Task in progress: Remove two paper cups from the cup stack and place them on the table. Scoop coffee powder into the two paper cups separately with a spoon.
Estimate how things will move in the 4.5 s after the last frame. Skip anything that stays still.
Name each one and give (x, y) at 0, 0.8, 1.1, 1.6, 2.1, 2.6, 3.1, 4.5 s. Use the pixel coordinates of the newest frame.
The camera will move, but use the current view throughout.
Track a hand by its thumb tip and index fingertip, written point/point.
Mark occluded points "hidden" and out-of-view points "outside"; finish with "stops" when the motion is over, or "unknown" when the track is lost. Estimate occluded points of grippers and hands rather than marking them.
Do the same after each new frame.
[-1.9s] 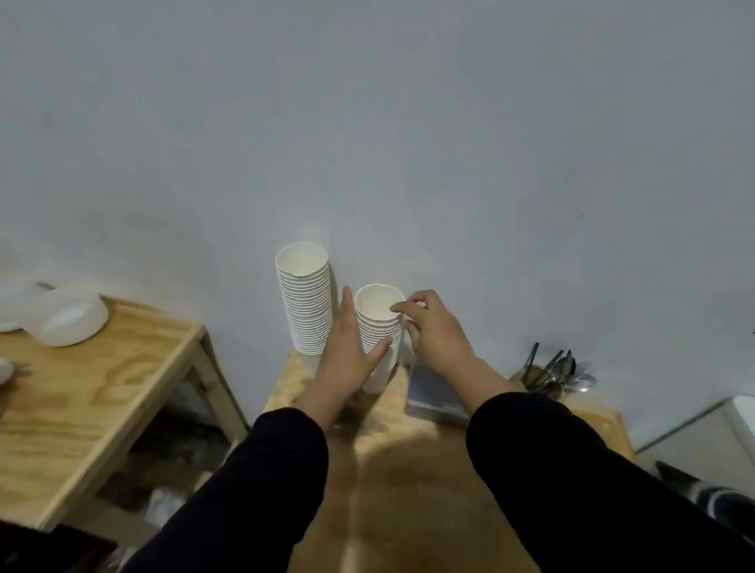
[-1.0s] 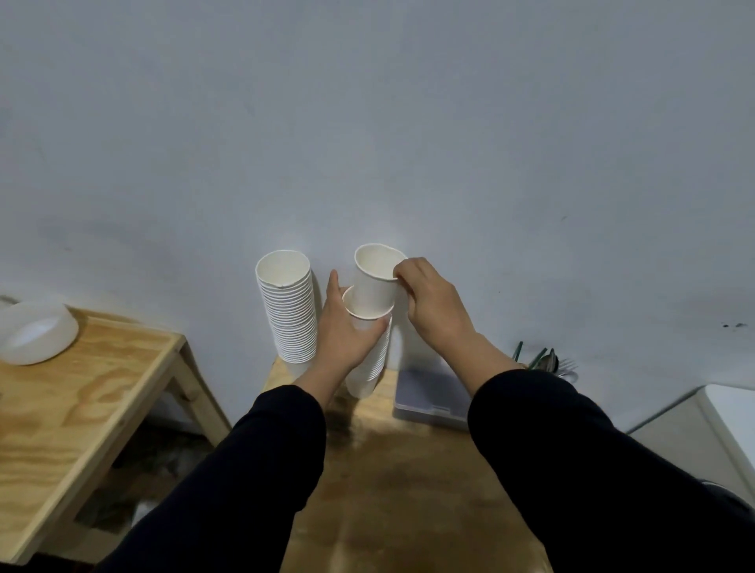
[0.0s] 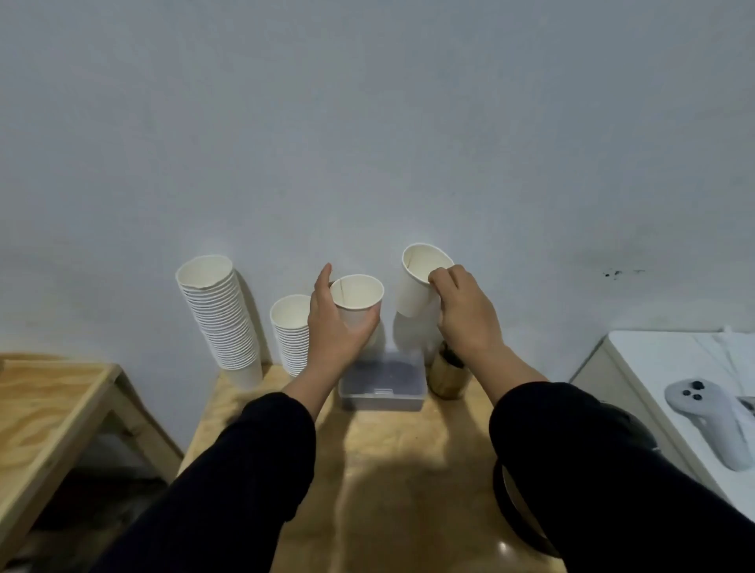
white paper cup: (421, 280) (423, 384) (415, 434) (412, 488) (410, 494) stops
white paper cup: (357, 308) (348, 393) (330, 450) (326, 489) (326, 496) stops
left hand: (380, 303)/(327, 265) (366, 403)/(321, 361) (347, 464)/(303, 417) (342, 511)/(299, 463) (345, 531)/(296, 470) (333, 415)/(331, 396) (367, 401)/(368, 384) (371, 394)/(369, 373)
right hand: (449, 302)/(435, 284) (442, 423)/(433, 404) (434, 474)/(427, 452) (426, 533)/(420, 503) (437, 536)/(424, 498) (468, 455)/(465, 439) (454, 388)/(448, 383) (472, 348)/(476, 351)

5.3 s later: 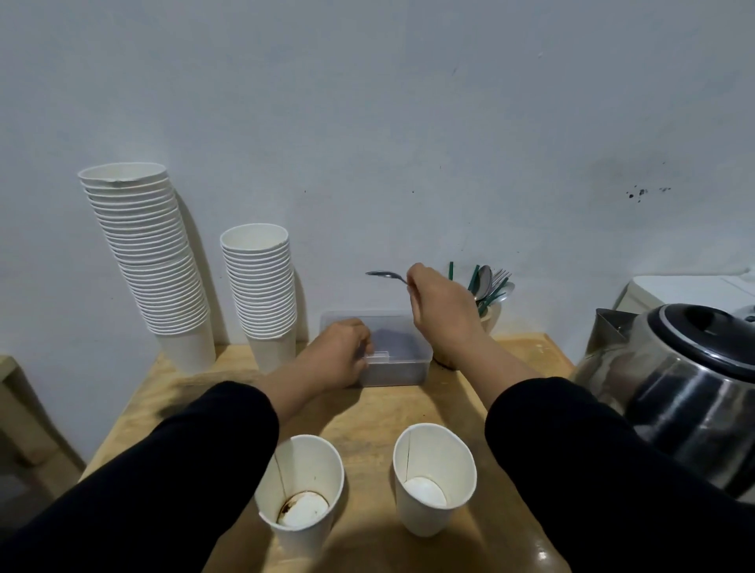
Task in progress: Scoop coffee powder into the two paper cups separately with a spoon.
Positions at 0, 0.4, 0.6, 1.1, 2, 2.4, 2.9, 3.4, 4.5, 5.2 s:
metal spoon: (407, 281) (405, 304) (417, 302) (459, 280) (408, 323) (403, 326) (403, 327) (410, 326) (383, 359) (401, 338)
clear plastic coffee box lid: (377, 336) (376, 335) (379, 335) (374, 303) (378, 296) (379, 296) (379, 298) (378, 298) (377, 300) (379, 304)
left hand: (366, 355)/(368, 350) (359, 367)/(369, 350) (357, 357)/(359, 334) (355, 303)/(351, 294) (334, 288)/(355, 276) (334, 288)/(354, 276) (333, 286)/(352, 277) (335, 284)/(353, 277) (318, 296)/(349, 284) (317, 301)/(349, 286)
right hand: (413, 279)/(416, 281) (409, 301)/(410, 298) (422, 310)/(412, 309) (443, 276)/(438, 280) (411, 310)/(397, 322) (406, 320)/(392, 328) (415, 316)/(401, 325) (424, 313)/(408, 322) (399, 333)/(382, 352) (412, 326)/(399, 334)

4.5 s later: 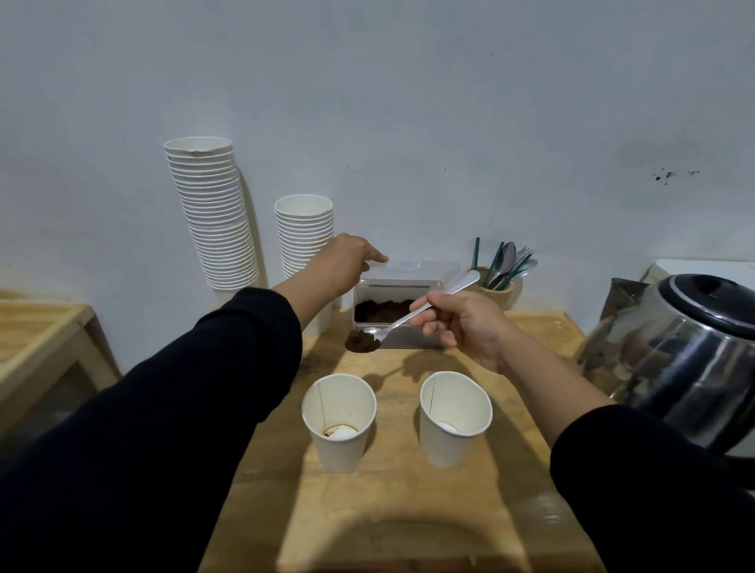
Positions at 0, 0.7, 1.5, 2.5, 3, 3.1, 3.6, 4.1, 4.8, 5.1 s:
metal spoon: (413, 314) (428, 298) (426, 292) (443, 295) (465, 303) (469, 306) (489, 344) (495, 321) (429, 288) (417, 295)
clear plastic coffee box lid: (406, 271) (407, 274) (408, 270) (406, 273) (403, 282) (402, 283) (403, 284) (404, 300) (401, 303) (399, 304)
left hand: (354, 263)/(381, 254) (352, 267)/(381, 256) (357, 259)/(381, 250) (353, 266)/(380, 256) (356, 280)/(380, 269) (356, 282)/(379, 271) (357, 291)/(378, 278) (365, 301)/(379, 289) (364, 319)/(375, 309) (366, 319)/(375, 307)
right hand: (427, 292)/(412, 307) (439, 288)/(427, 294) (428, 288)/(420, 291) (458, 297)/(439, 294) (481, 298)/(467, 300) (486, 299)/(473, 301) (497, 327)/(488, 335) (506, 307)/(498, 315) (438, 283)/(424, 291) (431, 291)/(422, 299)

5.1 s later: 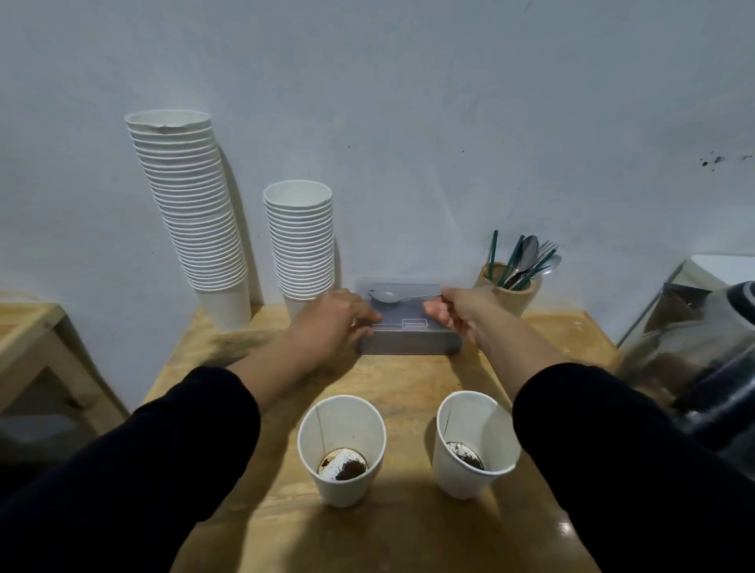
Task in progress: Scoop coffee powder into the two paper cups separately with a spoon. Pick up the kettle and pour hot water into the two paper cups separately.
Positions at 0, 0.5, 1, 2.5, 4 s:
white paper cup: (473, 443) (473, 443) (473, 443) (473, 443) (532, 436)
metal spoon: (428, 297) (423, 303) (413, 309) stops
steel electric kettle with black handle: (701, 372) (701, 372) (701, 372) (701, 372) (672, 376)
left hand: (371, 324)/(381, 310) (373, 324)/(381, 309) (371, 325)/(383, 313) (523, 452)/(465, 361) (580, 493)/(512, 415)
right hand: (444, 291)/(434, 300) (428, 300)/(431, 313) (413, 322)/(414, 311) (584, 365)/(565, 349) outside

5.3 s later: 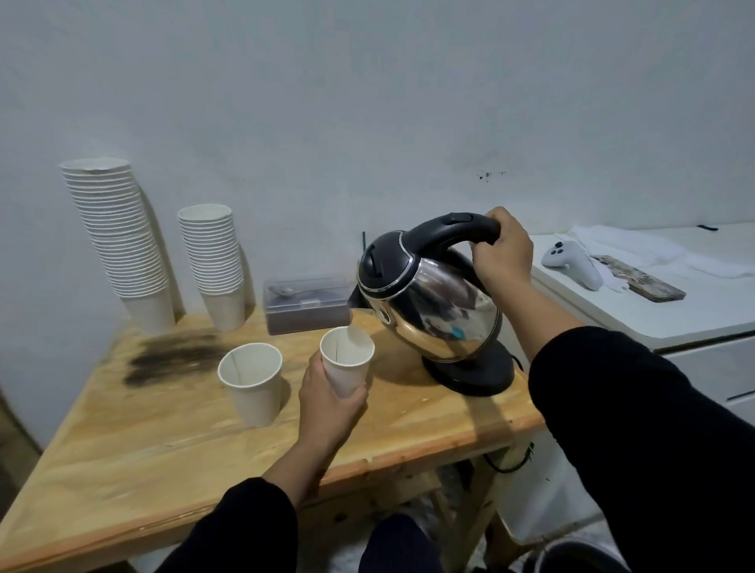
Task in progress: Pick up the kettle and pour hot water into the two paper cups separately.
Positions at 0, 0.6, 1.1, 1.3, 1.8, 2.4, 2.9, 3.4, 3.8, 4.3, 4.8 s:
steel electric kettle with black handle: (432, 295) (426, 296) (425, 293) (424, 293) (427, 294) (427, 294) (428, 295) (429, 296) (435, 295) (433, 287) (395, 274)
left hand: (368, 384)/(330, 346) (367, 388)/(326, 350) (369, 387)/(327, 350) (368, 387)/(326, 349) (369, 387)/(327, 350) (369, 386)/(328, 351) (368, 386)/(329, 352) (368, 388)/(328, 352) (368, 388)/(329, 352) (360, 408)/(320, 368) (273, 416)/(229, 402)
right hand: (485, 249)/(478, 231) (466, 244)/(450, 225) (458, 239)/(442, 220) (458, 240)/(443, 219) (458, 240)/(445, 220) (458, 239)/(445, 219) (461, 241)/(447, 220) (465, 242)/(451, 223) (477, 245)/(464, 225) (482, 228)/(473, 211) (441, 213)/(431, 196)

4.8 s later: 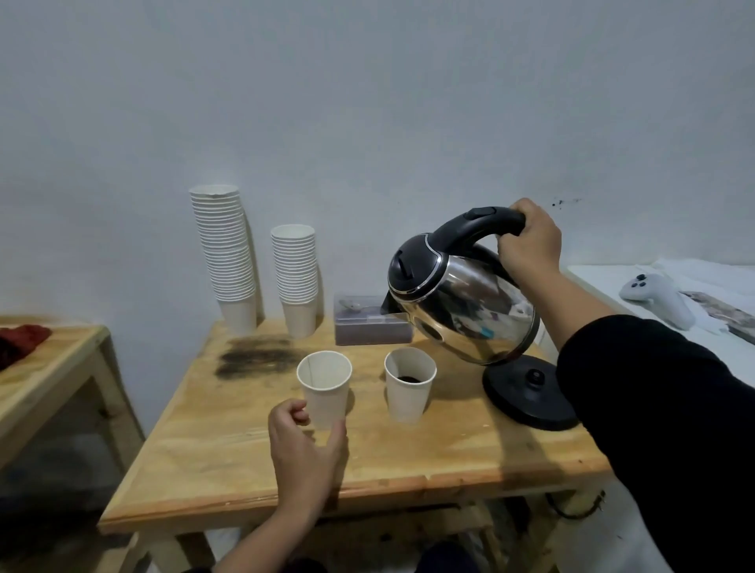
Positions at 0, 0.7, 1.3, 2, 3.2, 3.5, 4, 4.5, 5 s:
steel electric kettle with black handle: (462, 297) (401, 284) (395, 290) (390, 291) (389, 292) (389, 292) (390, 294) (389, 295) (399, 294)
left hand: (341, 420)/(304, 402) (349, 405)/(311, 368) (348, 406)/(313, 370) (348, 406)/(317, 370) (348, 405)/(317, 371) (348, 405)/(316, 371) (348, 406)/(315, 370) (349, 406)/(316, 370) (348, 405)/(309, 369)
right hand: (513, 241)/(504, 225) (433, 228)/(421, 212) (423, 236)/(406, 222) (409, 238)/(394, 224) (401, 239)/(393, 225) (401, 239)/(393, 226) (402, 239)/(392, 226) (406, 238)/(393, 227) (433, 239)/(418, 226)

